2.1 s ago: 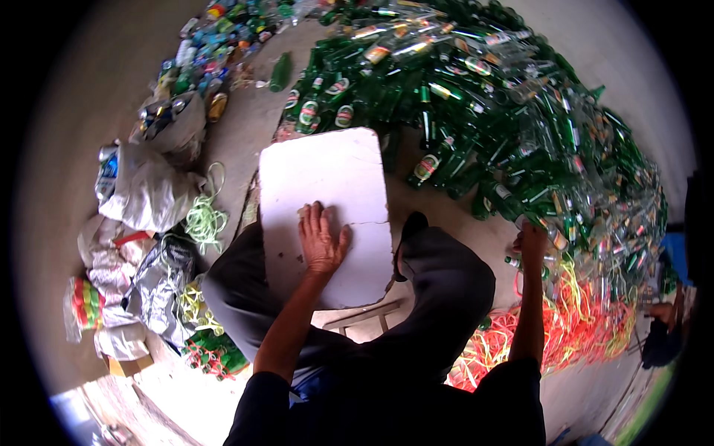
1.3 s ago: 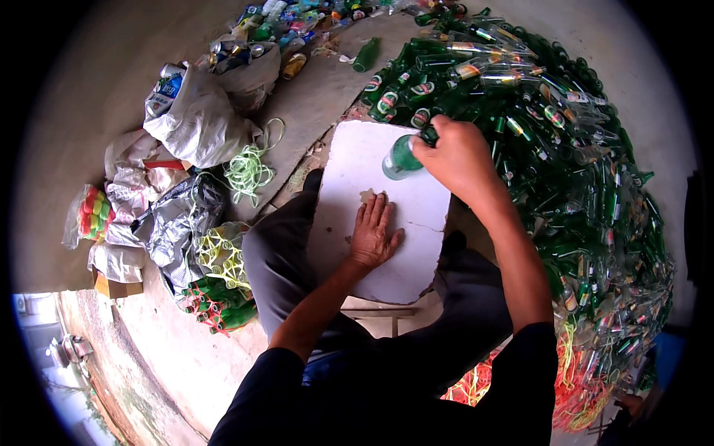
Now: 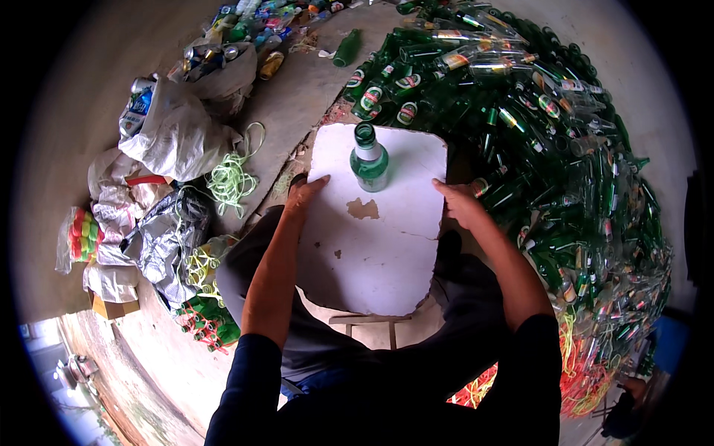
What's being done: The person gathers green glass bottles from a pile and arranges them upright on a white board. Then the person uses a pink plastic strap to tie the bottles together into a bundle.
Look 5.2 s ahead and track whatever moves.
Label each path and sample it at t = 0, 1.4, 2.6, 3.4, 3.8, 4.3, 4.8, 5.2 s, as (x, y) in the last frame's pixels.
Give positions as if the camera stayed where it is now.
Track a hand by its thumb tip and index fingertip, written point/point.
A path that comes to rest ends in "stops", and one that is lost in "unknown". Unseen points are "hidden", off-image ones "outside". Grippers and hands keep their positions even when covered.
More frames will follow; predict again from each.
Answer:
white board: (371, 220) (386, 231) stops
green glass bottle: hidden hidden hidden (532, 177) (526, 169) (537, 155) (529, 161) (465, 187)
left hand: (326, 177)/(326, 177) (353, 178)/(348, 181) (394, 251)/(404, 223) (395, 259)/(402, 228) (394, 258)/(399, 229) (396, 256)/(403, 226) (400, 253)/(405, 223) (400, 252)/(404, 222)
right hand: (433, 183)/(433, 193) (436, 225)/(425, 231) (448, 238)/(444, 243) (539, 189)/(548, 187) (535, 176)/(534, 184) (548, 159)/(550, 169) (562, 153)/(567, 155) (483, 174)/(495, 170)

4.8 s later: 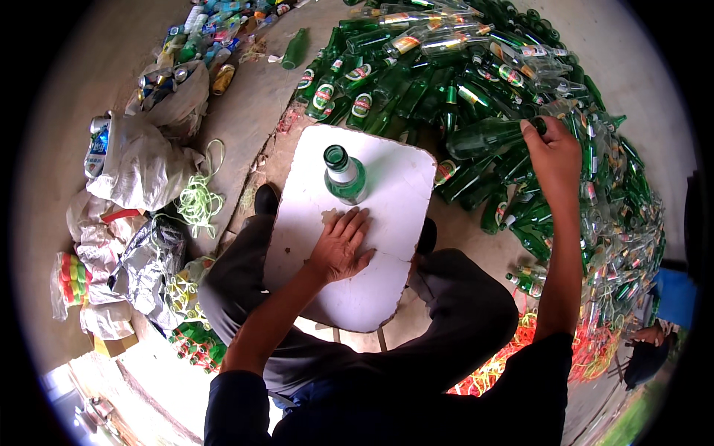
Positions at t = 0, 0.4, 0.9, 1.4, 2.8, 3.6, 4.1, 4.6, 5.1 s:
green bottle with silver neck label: (344, 176) (344, 176) (344, 176) (344, 176) (317, 166) stops
green glass bottle: (489, 137) (411, 179) (395, 180) (399, 172) (360, 174) stops
left hand: (368, 251)/(368, 220) (369, 251)/(368, 220) (370, 250)/(366, 221) (359, 242)/(352, 214) (329, 199)/(317, 177) (355, 245)/(349, 225) (356, 254)/(347, 233) (355, 256)/(346, 236) (358, 251)/(348, 230)
right hand: (525, 123)/(531, 123) (433, 161)/(447, 154) (392, 172)/(400, 153) (393, 207)/(398, 175) (360, 203)/(366, 179) (456, 157)/(458, 152) (465, 155)/(466, 152) (458, 155)/(460, 156) (458, 164)/(459, 171)

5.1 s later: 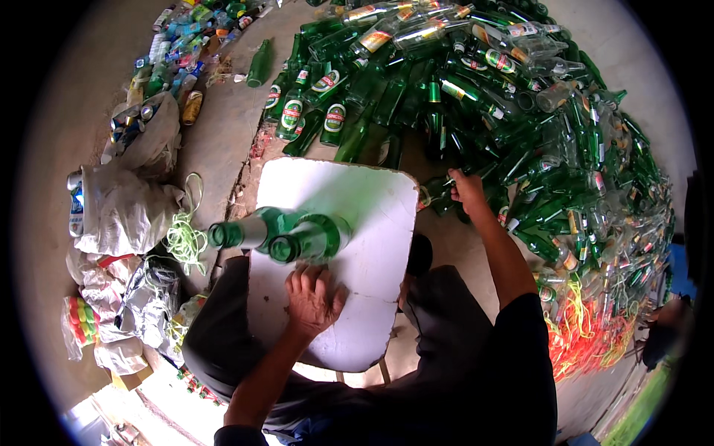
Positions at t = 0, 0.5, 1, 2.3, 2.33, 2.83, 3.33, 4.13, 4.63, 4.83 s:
green bottle with red and white label: (435, 191) (449, 239) (376, 443) (331, 367) (332, 366) (344, 330) (344, 310) (361, 264) (366, 256) (366, 251)
left hand: (341, 289)/(327, 269) (344, 280)/(331, 260) (343, 276)/(330, 258) (345, 278)/(331, 258) (345, 278)/(331, 258) (345, 278)/(331, 258) (345, 278)/(331, 257) (332, 271)/(306, 246) (324, 256)/(287, 228) (324, 257)/(289, 230)
right hand: (448, 170)/(451, 177) (463, 175)/(468, 190) (411, 236)/(427, 232) (358, 243)/(391, 220) (358, 243)/(391, 218) (375, 260)/(379, 221) (364, 260)/(387, 215) (373, 260)/(376, 233) (376, 256)/(382, 234) (375, 254)/(380, 236)

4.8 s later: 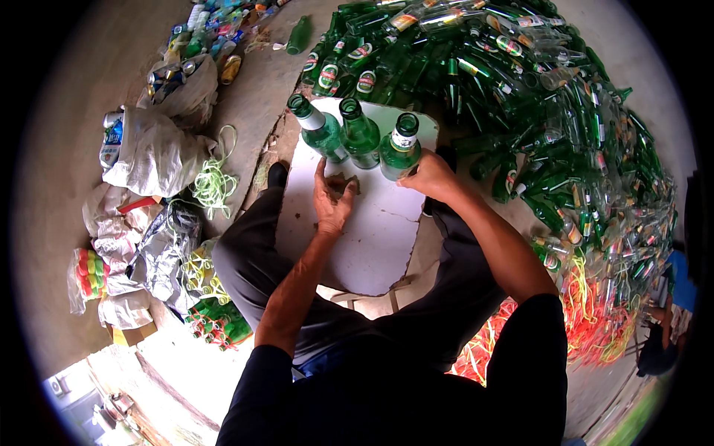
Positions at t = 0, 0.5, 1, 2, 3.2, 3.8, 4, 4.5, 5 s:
green glass bottle: (473, 145) (473, 145) (473, 145) (470, 146) (382, 229) (358, 236) (357, 241) (333, 216) (311, 179)
left hand: (354, 186)/(324, 162) (370, 208)/(352, 181) (374, 208)/(353, 185) (373, 223)/(351, 194) (354, 204)/(353, 192) (321, 229)/(340, 209) (372, 254)/(348, 217) (331, 206)/(314, 185) (305, 170)/(292, 156)
right hand: (400, 182)/(404, 169) (461, 145)/(457, 146) (462, 157)/(461, 162) (476, 144)/(478, 149) (375, 236)/(392, 201) (358, 244)/(371, 211) (355, 246)/(368, 212) (362, 241)/(372, 210) (362, 242)/(366, 217)

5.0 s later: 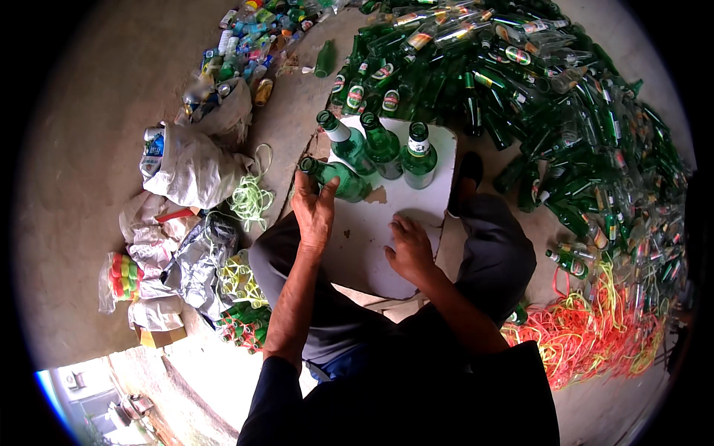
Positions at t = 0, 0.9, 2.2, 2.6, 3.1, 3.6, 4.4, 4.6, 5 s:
green glass bottle: (510, 174) (510, 174) (510, 174) (510, 174) (511, 175) (502, 190) (494, 210) (494, 207) (502, 221)
left hand: (335, 178)/(323, 166) (360, 190)/(340, 169) (395, 225)/(391, 222) stops
right hand: (390, 248)/(393, 225) (391, 247)/(396, 234) (497, 195)/(502, 190) (494, 187)/(506, 178) (494, 189)/(500, 181) (481, 208)/(486, 202) (485, 222)/(492, 226) (483, 221)/(491, 224) (489, 227)/(501, 229)

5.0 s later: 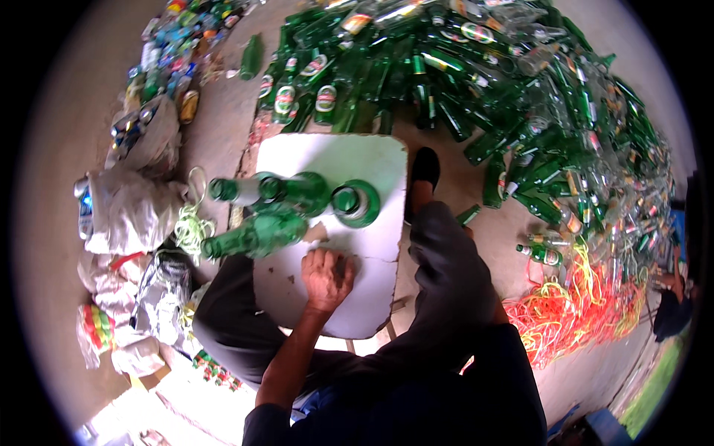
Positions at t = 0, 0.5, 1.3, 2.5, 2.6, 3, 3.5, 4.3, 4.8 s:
green glass bottle: (465, 217) (491, 206) (314, 260) (300, 239) stops
left hand: (349, 261)/(341, 258) (352, 259)/(345, 251) (366, 278)/(350, 256) (354, 268)/(338, 241) (352, 266)/(337, 238) (352, 265)/(340, 238) (354, 261)/(336, 238) (351, 264)/(334, 243) (351, 266)/(335, 244)
right hand: (451, 226)/(464, 224) (496, 200)/(512, 192) (322, 274)/(325, 227) (355, 266)/(363, 252) (356, 265)/(363, 255) (356, 269)/(360, 259) (349, 277)/(359, 261) (445, 288)/(451, 279) (469, 260)/(473, 253)

